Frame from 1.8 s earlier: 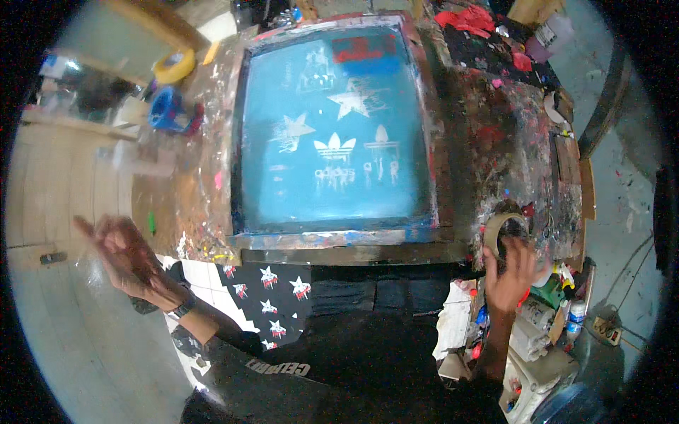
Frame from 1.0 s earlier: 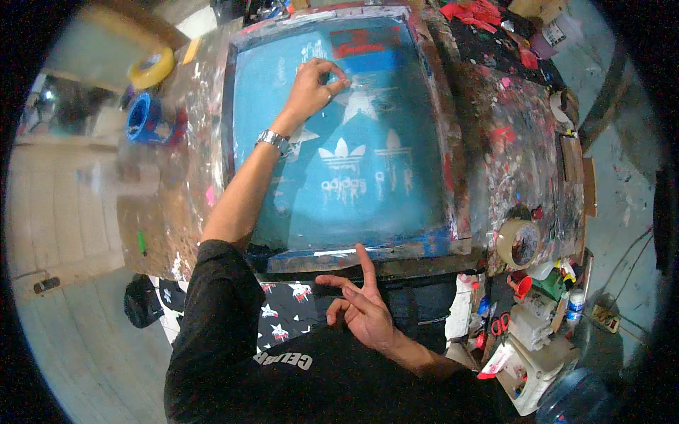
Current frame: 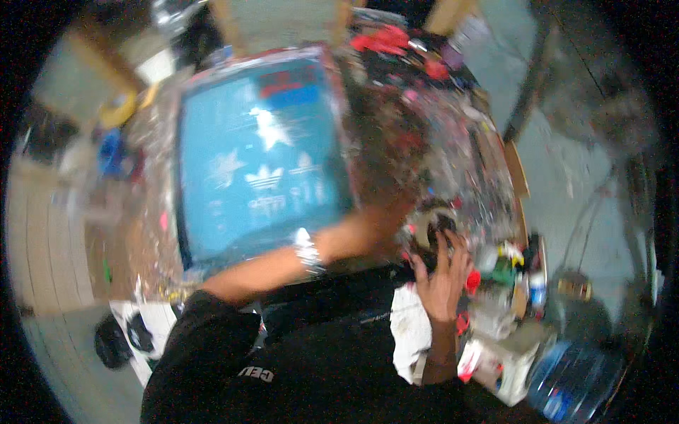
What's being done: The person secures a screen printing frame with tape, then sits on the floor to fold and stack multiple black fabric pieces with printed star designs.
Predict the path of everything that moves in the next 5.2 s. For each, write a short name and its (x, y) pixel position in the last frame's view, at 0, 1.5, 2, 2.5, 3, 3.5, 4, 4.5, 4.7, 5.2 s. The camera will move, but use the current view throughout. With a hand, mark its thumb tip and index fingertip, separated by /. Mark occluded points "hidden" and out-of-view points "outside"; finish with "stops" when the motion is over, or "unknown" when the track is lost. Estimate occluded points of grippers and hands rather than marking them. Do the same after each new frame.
roll of clear packing tape: (433, 228) (431, 245) (431, 245) (431, 245) (431, 245) (377, 260) (311, 253) (311, 245) stops
left hand: (392, 214)/(403, 182) (165, 165)/(175, 149) (266, 111)/(263, 111) (272, 171)/(264, 126) (362, 254)/(380, 214) (350, 272)/(363, 237) (287, 268)/(287, 237) (297, 274)/(286, 236) (298, 276)/(288, 237) (284, 264)/(279, 241)
right hand: (421, 257)/(436, 241) (362, 336)/(390, 294) (268, 291)/(286, 246) (259, 292)/(274, 249) (392, 274)/(399, 261) (383, 281)/(379, 266) (324, 276)/(316, 259) (316, 271)/(317, 255) (314, 270)/(315, 256) (295, 245)/(295, 233)

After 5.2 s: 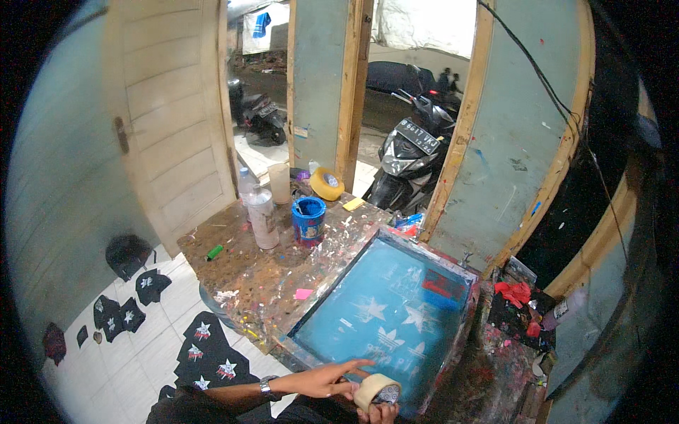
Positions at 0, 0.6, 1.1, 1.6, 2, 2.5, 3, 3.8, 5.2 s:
roll of clear packing tape: (378, 393) (371, 395) outside outside (456, 421) (456, 421) (456, 421) outside outside
strip of clear tape: hidden hidden (344, 401) outside (227, 423) (371, 383) (367, 387) hidden hidden
left hand: (360, 391)/(368, 377) (338, 397)/(342, 395) (292, 347)/(292, 343) (205, 294)/(214, 297) (232, 296)/(244, 280) (328, 355)/(320, 356) (330, 361)/(334, 348) outside/(449, 420) (304, 295)/(304, 262)
right hand: (360, 387)/(366, 380) (351, 413)/(361, 406) outside outside outside (422, 397)/(426, 399) (417, 405)/(427, 396) outside (437, 417)/(460, 406)

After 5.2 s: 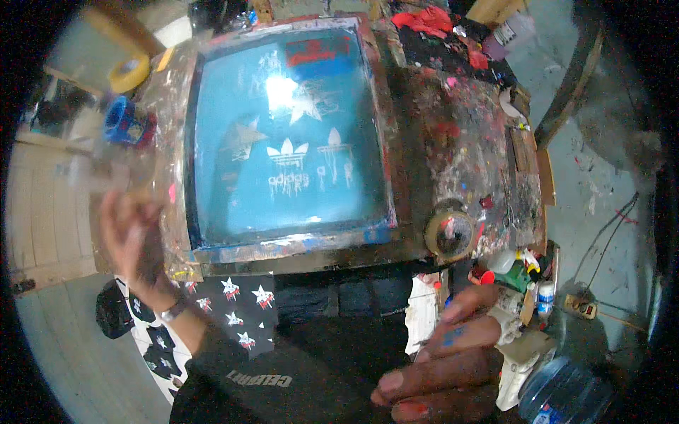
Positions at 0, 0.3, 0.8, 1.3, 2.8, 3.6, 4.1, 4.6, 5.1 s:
roll of clear packing tape: (451, 233) (451, 233) (451, 233) (451, 233) (349, 287) (351, 293) (343, 302) (338, 301) (488, 328)
strip of clear tape: (286, 339) (299, 109) (302, 113) (310, 120) hidden hidden hidden hidden hidden
left hand: (140, 220)/(120, 184) (240, 128)/(232, 110) (254, 133)/(247, 110) (289, 143)/(280, 115) (324, 317)/(327, 278) (323, 327)/(313, 286) (300, 310)/(304, 294) (291, 326)/(292, 313) (100, 334)/(96, 328)
right hand: (409, 282)/(441, 255) (374, 107)/(388, 83) (364, 115)/(367, 90) (363, 117)/(376, 101) (352, 316)/(348, 307) (350, 322)/(354, 316) (354, 326)/(343, 323) (346, 324)/(345, 318) (442, 349)/(470, 329)

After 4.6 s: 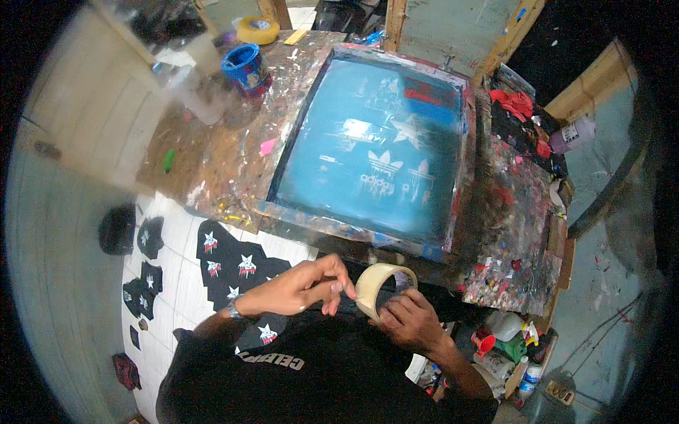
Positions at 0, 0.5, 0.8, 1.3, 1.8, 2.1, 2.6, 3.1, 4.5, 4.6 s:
roll of clear packing tape: (386, 293) (503, 348) (548, 392) (491, 277) (491, 277) (491, 277) (491, 277) (491, 276) hidden hidden
strip of clear tape: hidden (320, 351) (305, 383) (238, 366) (406, 124) (400, 128) (408, 130) hidden hidden hidden
left hand: (342, 297)/(347, 286) (140, 220)/(137, 212) (96, 253)/(94, 234) (151, 198)/(142, 192) (351, 113)/(345, 106) (354, 122)/(347, 104) (374, 132)/(372, 112) (459, 248)/(484, 244) (414, 130)/(413, 118) (413, 125)/(412, 116)
right hand: (376, 322)/(379, 315) (461, 357)/(489, 344) (486, 332)/(510, 321) (477, 291)/(495, 282) (462, 144)/(476, 133) (457, 144)/(467, 122) (432, 145)/(449, 138) (467, 287)/(482, 280) (458, 131)/(461, 125) (460, 134)/(464, 128)

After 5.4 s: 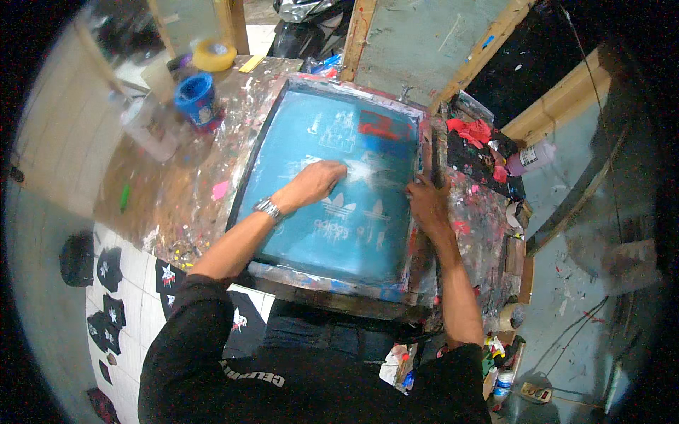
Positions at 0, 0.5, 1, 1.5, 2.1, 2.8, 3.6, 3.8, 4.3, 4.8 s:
left hand: (338, 177)/(340, 175) (352, 163)/(353, 143) (347, 167)/(347, 165) (337, 177)/(343, 158) (275, 272)/(262, 241) (282, 281)/(278, 263) (291, 309)/(297, 281) (300, 329)/(317, 311) (302, 253)/(308, 230) (331, 238)/(337, 218)
right hand: (411, 191)/(410, 188) (402, 171)/(407, 152) (408, 183)/(405, 180) (414, 184)/(420, 168) (479, 299)/(479, 295) (458, 306)/(458, 300) (390, 259)/(407, 240) (388, 262)/(399, 249) (518, 222)/(524, 225) (489, 166)/(496, 157)

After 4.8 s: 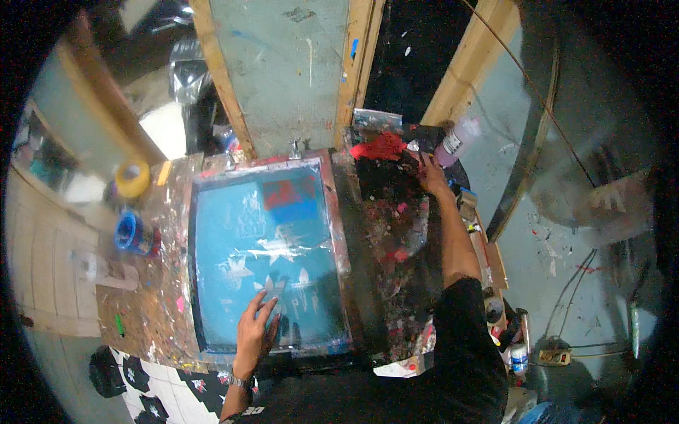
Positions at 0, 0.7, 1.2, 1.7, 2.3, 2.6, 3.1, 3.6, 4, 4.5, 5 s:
small wooden squeegee: hidden (452, 191) (381, 230) (351, 260) (350, 264) (352, 261) (350, 266) (348, 268) (341, 257) (344, 277) (348, 279)
small red and black rag: (422, 164) (514, 197) (461, 260) (365, 244) (366, 251) (371, 267) (364, 253) (366, 258) (401, 266) (367, 263) (370, 269)
left hand: (275, 317)/(273, 301) (470, 215)/(459, 184) (385, 248)/(380, 215) (354, 276)/(348, 248) (349, 279)/(345, 250) (353, 276)/(347, 247) (349, 280)/(347, 251) (351, 280)/(346, 252) (342, 271)/(334, 249) (341, 293)/(340, 271) (342, 298)/(342, 280)
right hand: (419, 169)/(424, 156) (524, 200)/(519, 186) (469, 257)/(474, 243) (358, 256)/(355, 245) (360, 261)/(359, 256) (364, 273)/(364, 269) (359, 261)/(360, 257) (362, 263)/(361, 261) (403, 269)/(404, 264) (357, 267)/(356, 259) (362, 278)/(362, 272)

